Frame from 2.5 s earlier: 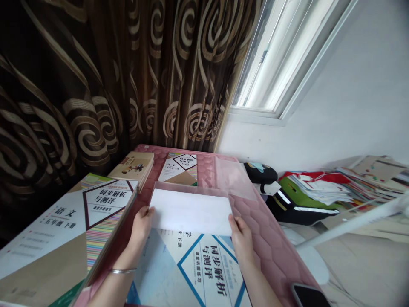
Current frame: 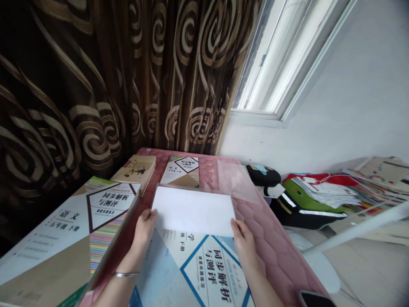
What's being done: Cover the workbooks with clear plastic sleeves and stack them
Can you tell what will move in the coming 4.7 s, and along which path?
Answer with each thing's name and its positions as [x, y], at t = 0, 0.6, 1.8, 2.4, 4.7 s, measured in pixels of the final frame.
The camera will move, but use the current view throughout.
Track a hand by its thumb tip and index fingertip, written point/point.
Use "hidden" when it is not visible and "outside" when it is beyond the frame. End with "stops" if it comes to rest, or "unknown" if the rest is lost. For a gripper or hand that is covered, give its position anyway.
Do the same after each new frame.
blue and white math workbook in clear plastic sleeve: [192, 243] [193, 242] [193, 240] [191, 239] [189, 256]
left hand: [159, 209]/[154, 218] [157, 209]/[152, 220] [158, 208]/[154, 218] [157, 206]/[155, 207] outside/[217, 304]
right hand: [231, 220]/[229, 228] [231, 220]/[230, 229] [230, 220]/[229, 229] [225, 201]/[224, 204] [225, 218]/[219, 216]

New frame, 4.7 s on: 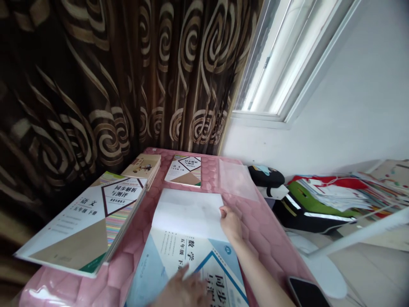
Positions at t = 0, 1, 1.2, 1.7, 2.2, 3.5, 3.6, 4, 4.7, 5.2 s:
left hand: [204, 303]/[211, 280] [179, 229]/[174, 213] [179, 214]/[175, 200] [163, 194]/[158, 189] unknown
right hand: [224, 212]/[218, 210] [194, 223]/[193, 212] [195, 223]/[194, 212] [197, 221]/[195, 212] [184, 208]/[187, 199] [205, 199]/[211, 193] [205, 199]/[211, 193] [205, 199]/[211, 193] [199, 197]/[205, 191] [207, 199]/[213, 192]

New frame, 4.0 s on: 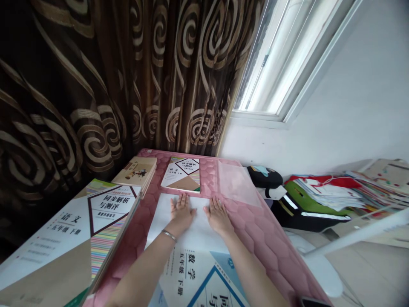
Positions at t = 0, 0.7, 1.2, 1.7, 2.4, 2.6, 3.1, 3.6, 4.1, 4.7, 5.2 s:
left hand: [195, 208]/[190, 196] [184, 206]/[180, 195] [194, 207]/[191, 196] [189, 208]/[184, 195] [175, 210]/[169, 199] [173, 224]/[172, 212] stops
right hand: [206, 207]/[212, 199] [199, 205]/[205, 198] [207, 207]/[213, 198] [197, 206]/[201, 198] [209, 208]/[215, 200] [209, 208]/[215, 200] [160, 205]/[168, 196] [161, 197]/[168, 193] [160, 195]/[166, 195] [158, 205]/[165, 197] [173, 209]/[170, 203]

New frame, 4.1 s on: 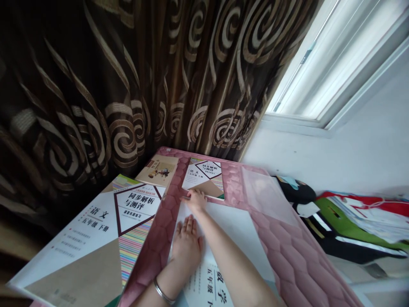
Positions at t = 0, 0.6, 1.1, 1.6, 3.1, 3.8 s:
blue and white math workbook in clear plastic sleeve: [219, 261] [218, 262] [217, 262] [215, 261] [211, 258] [211, 259]
left hand: [199, 235]/[195, 220] [200, 235]/[194, 220] [199, 235]/[195, 220] [204, 235]/[200, 219] [259, 251]/[249, 231] [260, 250]/[249, 231]
right hand: [181, 197]/[187, 197] [179, 207]/[186, 199] [196, 214]/[192, 206] [251, 232]/[242, 229] [246, 210]/[252, 217] [247, 217]/[254, 223]

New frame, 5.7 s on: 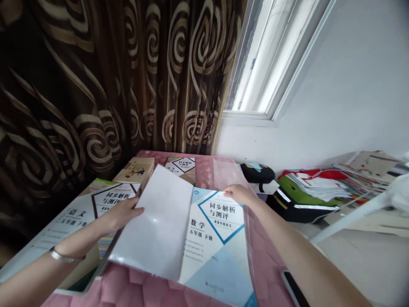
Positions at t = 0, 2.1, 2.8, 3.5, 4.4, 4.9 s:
blue and white math workbook in clear plastic sleeve: [189, 235] [212, 242] [205, 241] [197, 238] [194, 238] [194, 235]
left hand: [146, 209]/[144, 211] [211, 226]/[201, 210] [175, 219]/[181, 207] [213, 211]/[210, 201] [208, 262]/[204, 238] [212, 263]/[205, 238]
right hand: [225, 194]/[222, 197] [214, 213]/[214, 210] [224, 219]/[222, 208] [218, 220]/[213, 212] stops

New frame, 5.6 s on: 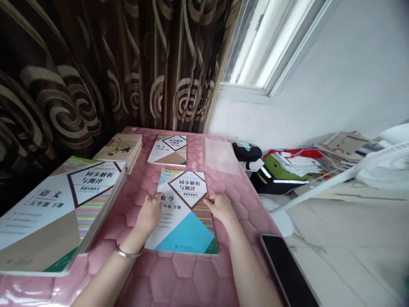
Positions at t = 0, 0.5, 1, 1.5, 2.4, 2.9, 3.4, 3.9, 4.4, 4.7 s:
blue and white math workbook in clear plastic sleeve: [183, 209] [180, 212] [180, 197] [178, 197] [175, 197] [177, 198] [178, 200] [177, 199] [194, 178] [177, 203]
left hand: [159, 203]/[163, 195] [155, 199]/[159, 197] [156, 191]/[157, 192] [202, 239]/[206, 222] [192, 225]/[199, 211] [199, 237]/[203, 222] [195, 234]/[202, 222] [195, 236]/[206, 222] [160, 197]/[166, 192] unknown
right hand: [205, 199]/[208, 204] [200, 201]/[205, 210] [200, 189]/[200, 191] [199, 188]/[199, 189] [201, 192]/[197, 191] [202, 190]/[198, 190] unknown

